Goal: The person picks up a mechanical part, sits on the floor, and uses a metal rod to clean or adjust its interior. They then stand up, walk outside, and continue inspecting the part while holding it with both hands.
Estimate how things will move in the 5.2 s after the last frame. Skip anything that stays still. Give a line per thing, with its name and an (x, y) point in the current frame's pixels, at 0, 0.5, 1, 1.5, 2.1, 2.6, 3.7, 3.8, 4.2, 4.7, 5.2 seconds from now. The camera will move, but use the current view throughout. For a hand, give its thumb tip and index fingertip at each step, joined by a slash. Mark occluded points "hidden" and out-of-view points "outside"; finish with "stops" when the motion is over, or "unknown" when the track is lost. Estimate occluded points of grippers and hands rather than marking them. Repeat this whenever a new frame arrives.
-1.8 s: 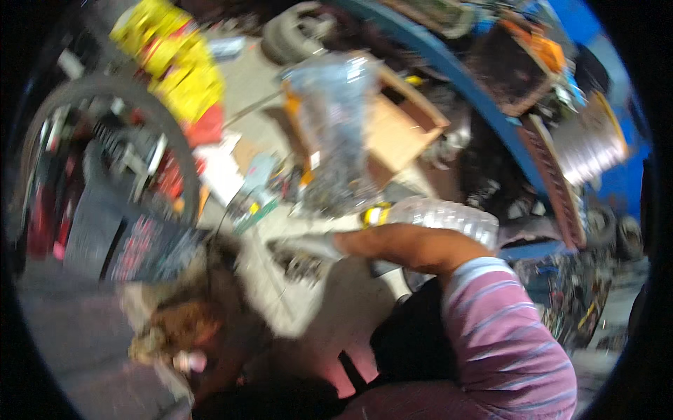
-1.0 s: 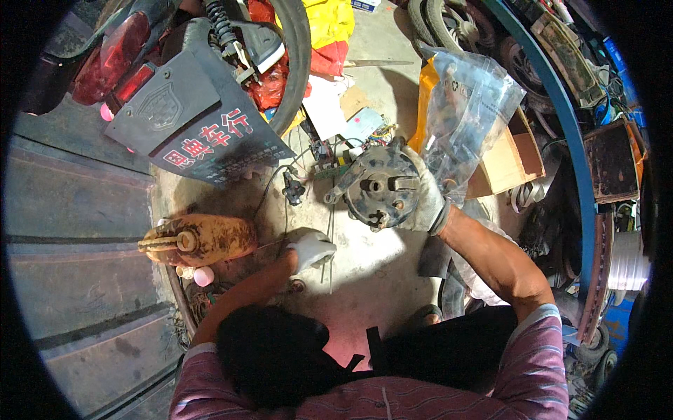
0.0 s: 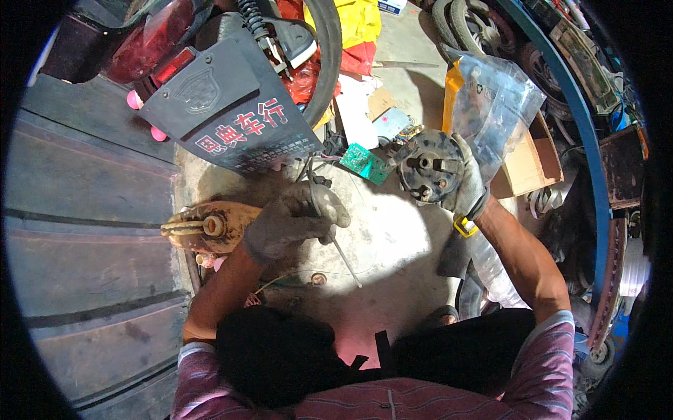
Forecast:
round metal drum brake plate: (429, 167) (420, 219) (418, 261) (406, 217) (379, 213) (371, 189) (329, 208) (322, 209) (310, 214) (326, 220) (327, 218)
long thin metal rod: (319, 210) (328, 170) (347, 170) (89, 215) (83, 233) (172, 219) (80, 261) (77, 262) (98, 250) (120, 227) (127, 225)
left hand: (328, 229)/(329, 211) (360, 204)/(361, 196) (366, 151)/(372, 164) (54, 189)/(82, 189) (48, 224)/(65, 221) (198, 221)/(203, 216) (53, 258)/(64, 248) (46, 263)/(57, 251) (42, 261)/(51, 244) (71, 223)/(88, 208) (81, 219)/(98, 205)
right hand: (456, 134)/(417, 142) (437, 162)/(403, 181) (418, 221)/(393, 242) (421, 173)/(387, 193) (391, 166)/(355, 188) (391, 149)/(356, 158) (337, 181)/(316, 190) (328, 184)/(309, 193) (314, 184)/(298, 188) (327, 193)/(309, 202) (328, 194)/(309, 204)

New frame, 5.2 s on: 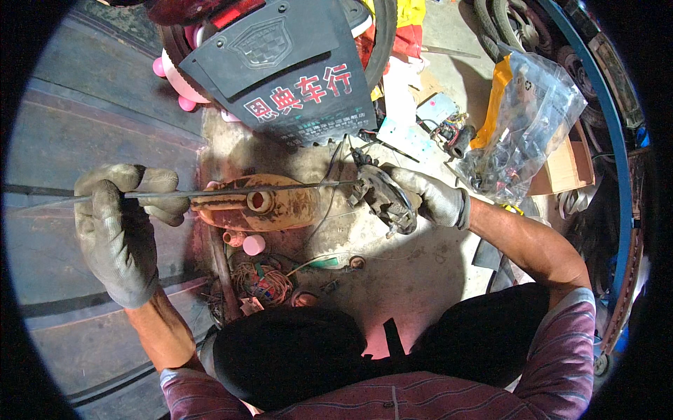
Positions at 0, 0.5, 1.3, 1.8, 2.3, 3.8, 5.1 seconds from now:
round metal drum brake plate: (387, 198) (387, 201) (389, 203) (389, 203) (383, 206) (330, 210) (342, 206)
long thin metal rod: (163, 194) (169, 194) (173, 194) (99, 252) (184, 192) (110, 251) (137, 236)
left hand: (101, 185)/(125, 168) (110, 183)/(127, 170) (125, 185)/(136, 171) (28, 262)/(43, 245) (206, 190)/(214, 185) (53, 260)/(66, 245) (80, 236)/(101, 225)
right hand: (391, 173)/(367, 182) (390, 175)/(367, 185) (393, 177)/(370, 185) (394, 175)/(374, 189) (391, 180)/(370, 194) (325, 178)/(313, 196) (338, 172)/(320, 186)

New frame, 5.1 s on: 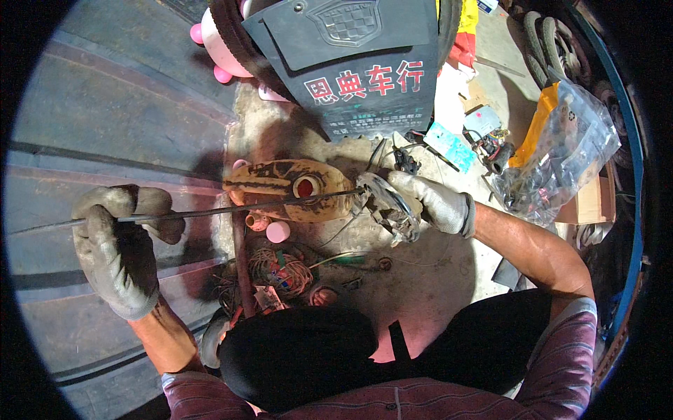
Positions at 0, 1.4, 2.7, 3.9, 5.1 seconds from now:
long thin metal rod: (163, 216) (164, 219) (130, 232) (144, 193) (163, 210)
left hand: (89, 210)/(118, 198) (90, 217)/(121, 199) (52, 242)/(69, 225) (92, 180)/(116, 171) (74, 197)/(98, 181)
right hand: (394, 171)/(367, 182) (407, 188)/(385, 173) (409, 258)/(388, 175) (402, 252)/(378, 181) (403, 249)/(379, 180)

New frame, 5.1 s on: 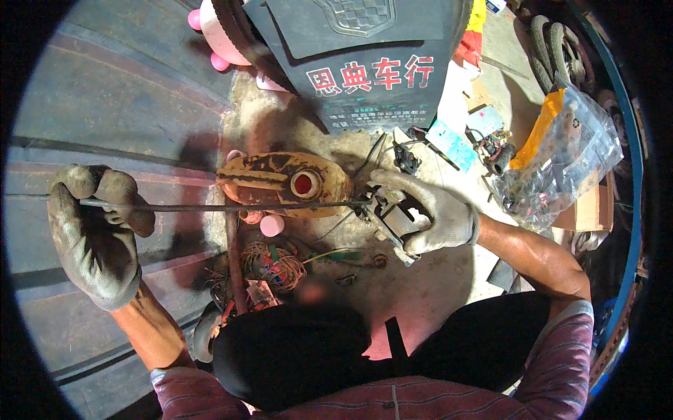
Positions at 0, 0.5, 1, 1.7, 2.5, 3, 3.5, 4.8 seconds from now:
long thin metal rod: (153, 208) (156, 205) (155, 207) (124, 210) (249, 137) (132, 197) (124, 213) (155, 214)
left hand: (59, 197)/(83, 178) (65, 189)/(92, 178) (66, 201)/(89, 183) (35, 223)/(53, 200) (281, 168)/(282, 164) (73, 192)/(95, 174) (47, 226)/(61, 192) (63, 209)/(88, 181)

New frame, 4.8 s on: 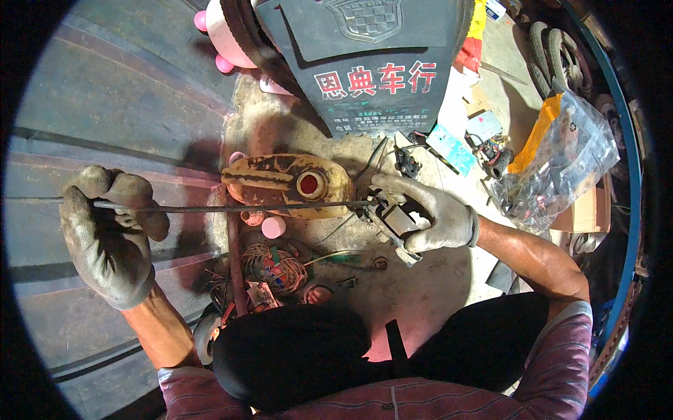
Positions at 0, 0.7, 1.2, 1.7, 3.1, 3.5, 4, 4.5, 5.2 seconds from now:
round metal drum brake plate: (395, 219) (396, 219) (397, 219) (400, 221) (408, 204) (416, 201) (457, 206) (474, 210) (480, 208)
long thin metal rod: (163, 209) (167, 205) (167, 205) (167, 202) (147, 219) (167, 230) (212, 203) hidden hidden
grimy yellow oil jug: (288, 186) (288, 186) (288, 186) (288, 186) (288, 186) (288, 186) (288, 186) (298, 184) (253, 140)
left hand: (68, 199)/(96, 173) (78, 195)/(105, 168) (79, 196)/(109, 171) (76, 196)/(104, 174) (92, 206)/(112, 196) (158, 215)/(163, 220) (187, 196)/(170, 183) (251, 185)/(261, 160) (205, 140)/(202, 126)

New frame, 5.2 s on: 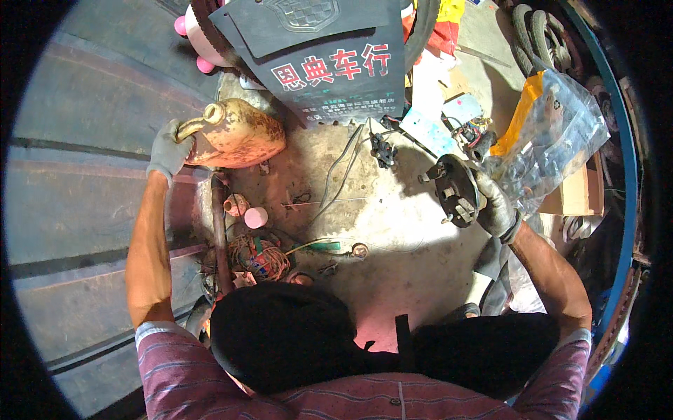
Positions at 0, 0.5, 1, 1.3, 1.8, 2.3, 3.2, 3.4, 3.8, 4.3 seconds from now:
round metal drum brake plate: (455, 190) (449, 196) (447, 199) (444, 199) (441, 194) (438, 190) (432, 184) (434, 178) (445, 159) (572, 354)
small round jug cap: (360, 250) (362, 253) (240, 149) (211, 107) (214, 110) (216, 112) (208, 110) (217, 111) hidden hidden
left hand: (188, 137)/(186, 124) (366, 261)/(363, 244) (263, 151)/(256, 133) (217, 109)/(206, 106) (217, 122)/(220, 103) (221, 121)/(219, 102) (208, 121)/(205, 105) (221, 119)/(215, 102) (213, 126)/(216, 103) (589, 237)/(548, 204)
right hand: (478, 170)/(448, 162) (473, 180)/(442, 171) (471, 180)/(436, 170) (468, 180)/(433, 169) (461, 176)/(431, 168) (458, 175)/(429, 165) (449, 165)/(422, 157) (453, 160)/(425, 152) (465, 142)/(428, 139) (618, 289)/(611, 279)

